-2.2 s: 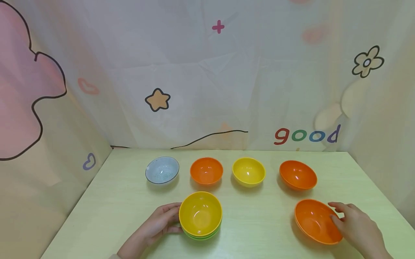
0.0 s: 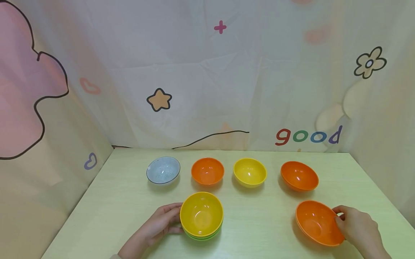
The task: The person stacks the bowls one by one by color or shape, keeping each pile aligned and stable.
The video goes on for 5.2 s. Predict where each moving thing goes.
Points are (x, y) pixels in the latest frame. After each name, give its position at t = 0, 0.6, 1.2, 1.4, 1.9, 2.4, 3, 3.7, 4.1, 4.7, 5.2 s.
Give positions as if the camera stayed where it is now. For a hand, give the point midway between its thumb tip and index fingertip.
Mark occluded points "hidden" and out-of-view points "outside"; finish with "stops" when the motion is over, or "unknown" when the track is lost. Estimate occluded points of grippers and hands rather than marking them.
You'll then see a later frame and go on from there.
orange plastic bowl: (320, 223) (318, 221) (309, 215) (306, 213) (295, 209) (282, 205) (269, 202) (249, 197) (238, 198) (230, 196) (219, 198)
right hand: (327, 210) (326, 207) (316, 200) (313, 198) (303, 194) (290, 189) (277, 185) (257, 178) (246, 177) (238, 174) (228, 175)

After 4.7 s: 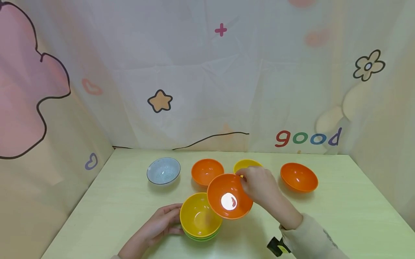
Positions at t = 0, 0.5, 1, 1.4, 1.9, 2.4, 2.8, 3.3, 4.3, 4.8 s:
orange plastic bowl: (230, 196) (219, 199) (208, 205) (204, 208) (203, 210) (201, 212) stops
right hand: (238, 175) (228, 176) (218, 181) (215, 184) (213, 186) (212, 188) stops

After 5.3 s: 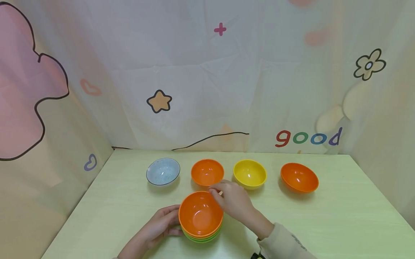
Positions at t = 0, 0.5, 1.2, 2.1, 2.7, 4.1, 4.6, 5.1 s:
left hand: (189, 203) (189, 203) (189, 202) (189, 203) (188, 203) (179, 195) (164, 188) (151, 173)
right hand: (211, 187) (217, 189) (217, 190) (217, 197) stops

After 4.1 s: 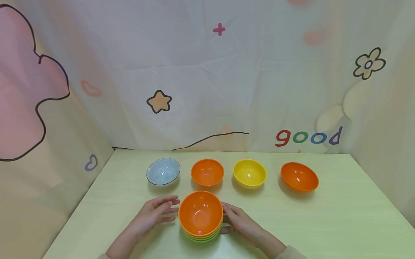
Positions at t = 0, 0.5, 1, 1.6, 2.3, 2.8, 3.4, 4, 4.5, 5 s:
left hand: (179, 195) (165, 188) (151, 173) (149, 167) (153, 162) (156, 165) stops

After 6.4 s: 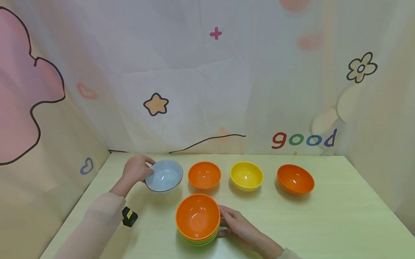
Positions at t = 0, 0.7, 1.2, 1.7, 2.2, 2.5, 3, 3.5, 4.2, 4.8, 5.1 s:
light blue ceramic bowl: (163, 176) (172, 175) (181, 180) (192, 194) (197, 206) (197, 210) (198, 212) stops
left hand: (158, 166) (167, 162) (177, 165) (188, 175) (194, 185) (194, 188) (195, 190) stops

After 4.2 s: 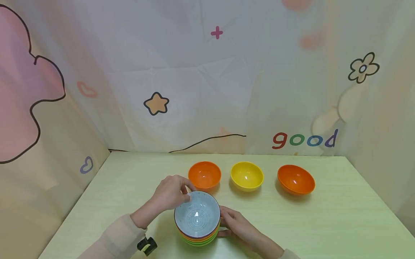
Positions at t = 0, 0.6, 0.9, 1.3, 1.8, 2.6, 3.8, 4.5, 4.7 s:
left hand: (195, 191) (195, 191) (195, 191) (196, 192) (193, 190) (192, 190) (191, 181) (190, 166) (191, 166)

